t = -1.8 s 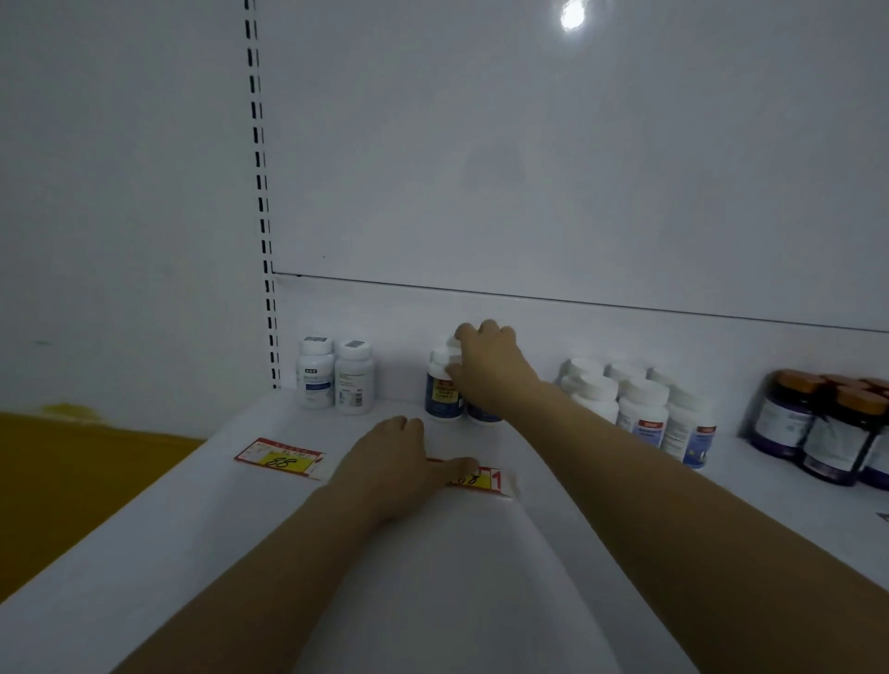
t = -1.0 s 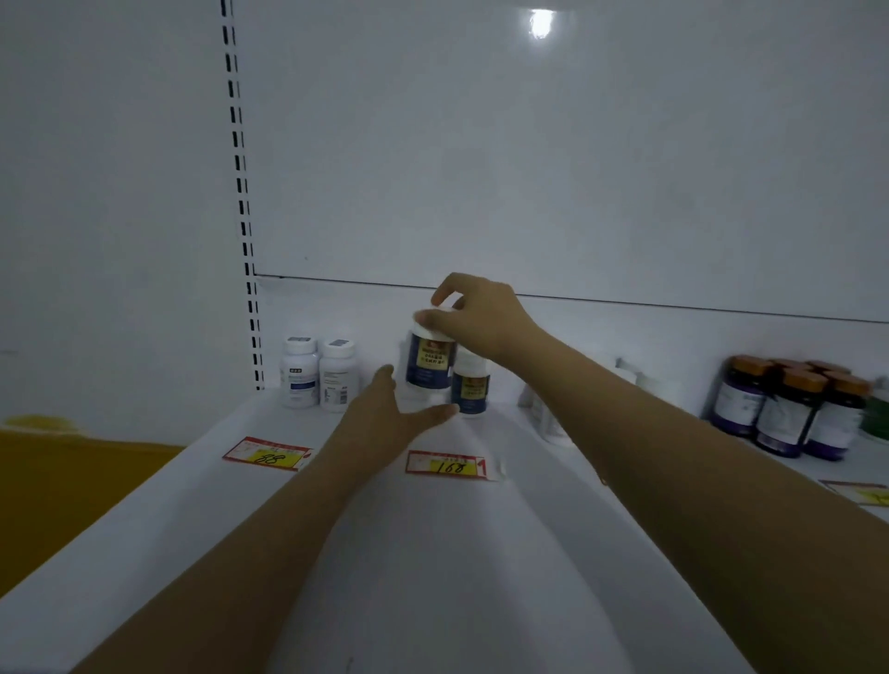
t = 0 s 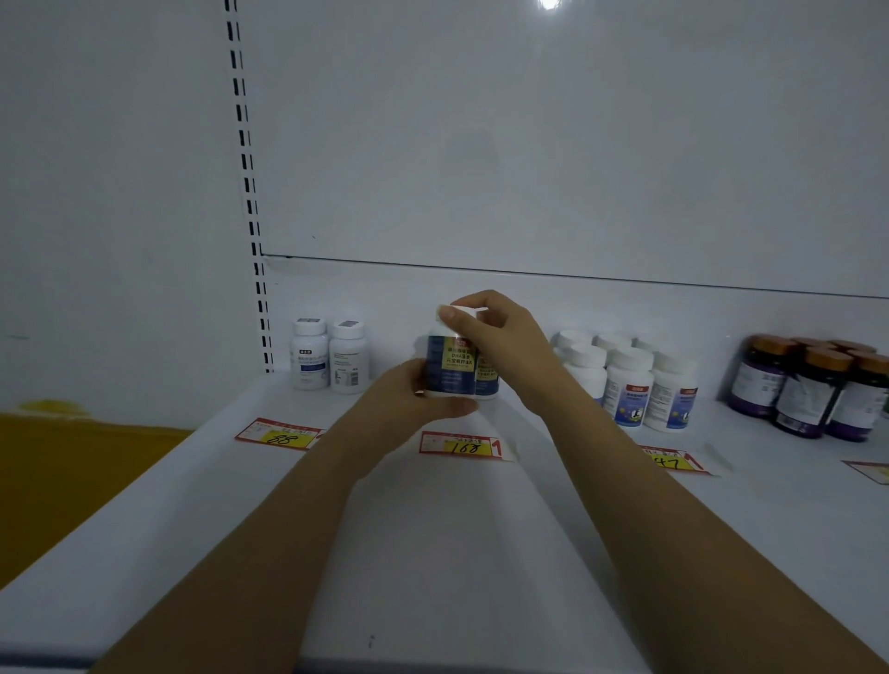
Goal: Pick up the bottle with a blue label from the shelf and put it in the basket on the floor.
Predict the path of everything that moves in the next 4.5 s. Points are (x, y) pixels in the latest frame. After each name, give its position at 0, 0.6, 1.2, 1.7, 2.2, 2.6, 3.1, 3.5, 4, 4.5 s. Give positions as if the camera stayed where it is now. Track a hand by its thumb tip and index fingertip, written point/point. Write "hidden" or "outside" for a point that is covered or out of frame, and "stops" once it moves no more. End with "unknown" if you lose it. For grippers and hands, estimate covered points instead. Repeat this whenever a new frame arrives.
white bottle with blue and gold label: (451, 356) (445, 355) (452, 346) (451, 348) (449, 352) (424, 333) (447, 329) (459, 380) (453, 368) (434, 351)
left hand: (478, 398)/(463, 366) (474, 391)/(434, 348) (476, 384)/(446, 344) (469, 387)/(451, 353) (469, 387)/(442, 349) (439, 368)/(415, 313) (470, 365)/(450, 329) (453, 337)/(469, 379) (473, 408)/(448, 354) (487, 436)/(450, 375)
right hand: (444, 302)/(450, 306) (448, 298)/(446, 304) (466, 302)/(454, 290) (466, 306)/(451, 292) (457, 304)/(445, 297) (416, 350)/(421, 296) (444, 289)/(445, 270) (449, 313)/(453, 347) (448, 302)/(463, 305) (437, 308)/(436, 298)

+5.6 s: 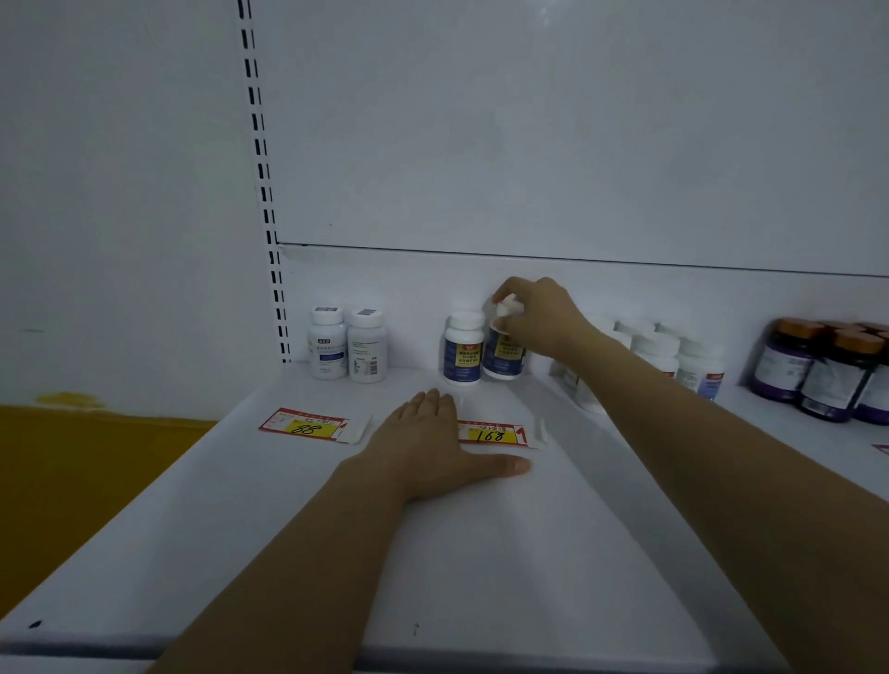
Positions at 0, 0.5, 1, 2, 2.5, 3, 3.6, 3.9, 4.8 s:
white bottle with blue and gold label: (506, 342) (497, 342) (502, 352) (491, 344) (498, 342) (498, 334) (501, 343) (476, 327) (511, 364)
left hand: (524, 459)/(453, 387) (514, 379)/(499, 352) (522, 398)/(508, 369) (520, 389)/(473, 343) (521, 383)/(481, 343) (517, 377)/(480, 334) (517, 390)/(500, 347) (485, 370)/(458, 309) (512, 347)/(517, 368)
right hand: (497, 314)/(494, 297) (475, 288)/(471, 277) (499, 299)/(488, 313) (493, 295)/(485, 289) (504, 290)/(492, 276) (508, 291)/(503, 277) (505, 303)/(492, 320) (474, 358)/(478, 298) (504, 303)/(501, 334)

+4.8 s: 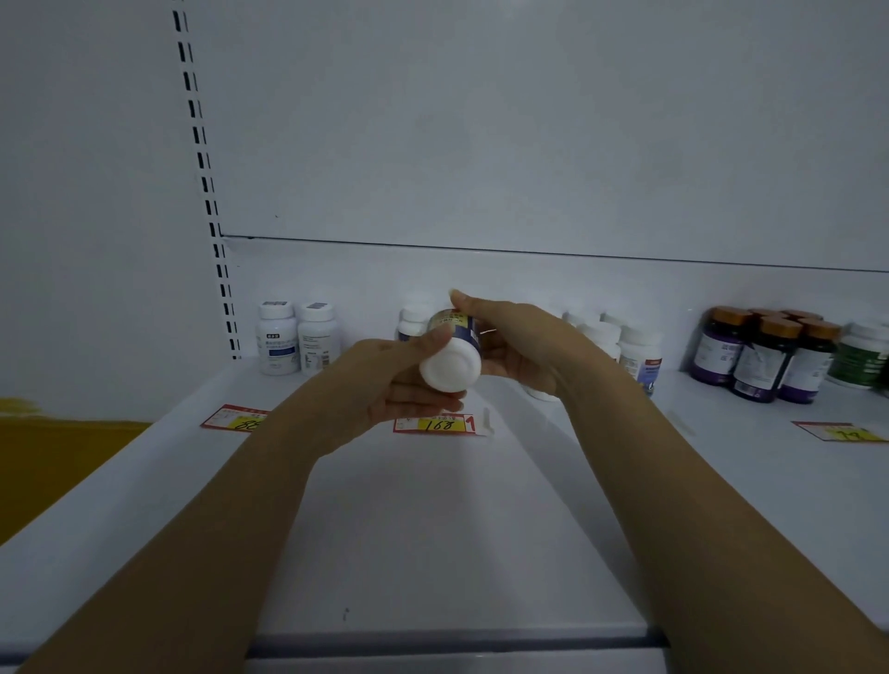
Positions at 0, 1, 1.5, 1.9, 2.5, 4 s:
white bottle with blue and gold label: (451, 353) (463, 334) (447, 343) stops
white bottle with white and blue label: hidden (545, 370) (545, 370) (545, 370) (552, 363) (578, 335)
left hand: (448, 336)/(458, 357) (469, 438)/(410, 377) (467, 446)/(403, 378) (558, 445)/(485, 414) (634, 446)/(542, 387) (614, 382)/(562, 346)
right hand: (445, 293)/(445, 325) (450, 308)/(458, 289) (450, 325)/(454, 294) (557, 285)/(549, 280) (545, 334)/(548, 316) (597, 288)/(587, 280)

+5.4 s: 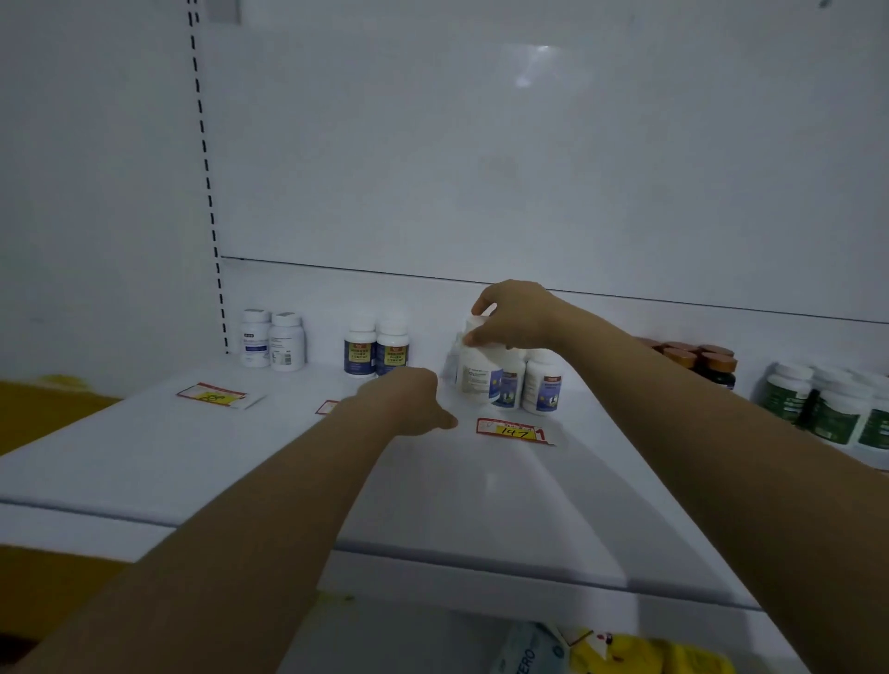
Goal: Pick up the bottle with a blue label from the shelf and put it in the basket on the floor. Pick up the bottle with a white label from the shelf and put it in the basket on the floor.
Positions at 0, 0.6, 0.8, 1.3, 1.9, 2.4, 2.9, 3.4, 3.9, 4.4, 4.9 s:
white bottle with white and blue label: (482, 359) (61, 349) outside outside outside (70, 574) outside outside outside outside hidden
left hand: (459, 416)/(433, 393) (46, 410)/(10, 392) outside outside outside (59, 597)/(62, 592) outside outside unknown
right hand: (459, 334)/(472, 309) (43, 319)/(91, 302) outside outside outside/(20, 395) (82, 572)/(92, 563) outside outside unknown

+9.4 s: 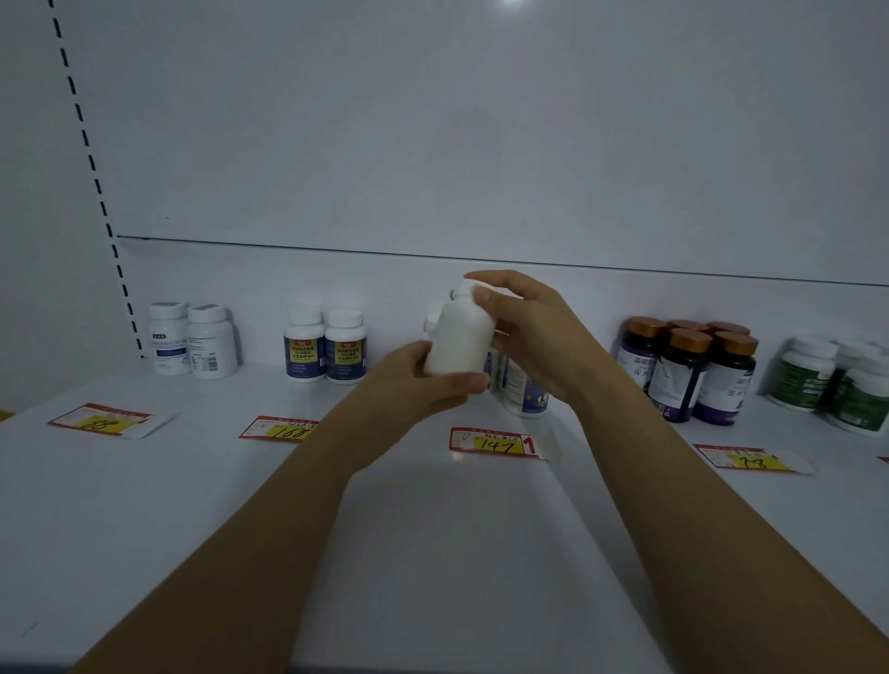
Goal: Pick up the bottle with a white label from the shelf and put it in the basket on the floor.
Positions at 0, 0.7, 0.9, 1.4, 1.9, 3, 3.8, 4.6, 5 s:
white bottle with white and blue label: (461, 333) (457, 341) (463, 339) (455, 342) (414, 313) (460, 357) (485, 386) (485, 386) hidden
white bottle with white and blue label: (525, 386) (525, 386) (525, 386) (525, 386) (525, 386) (525, 386) (529, 384) (488, 331) (475, 358)
left hand: (493, 385)/(465, 353) (482, 392)/(455, 347) (480, 391)/(473, 355) (470, 389)/(458, 351) (422, 343)/(398, 284) (478, 401)/(456, 361) (486, 450)/(434, 393) (513, 422)/(482, 352) (493, 406)/(484, 380)
right hand: (477, 291)/(461, 280) (465, 291)/(456, 279) (475, 294)/(460, 280) (457, 298)/(455, 277) (399, 342)/(407, 274) (462, 319)/(466, 303) (492, 325)/(501, 301) (468, 280)/(492, 273) (478, 292)/(470, 320)

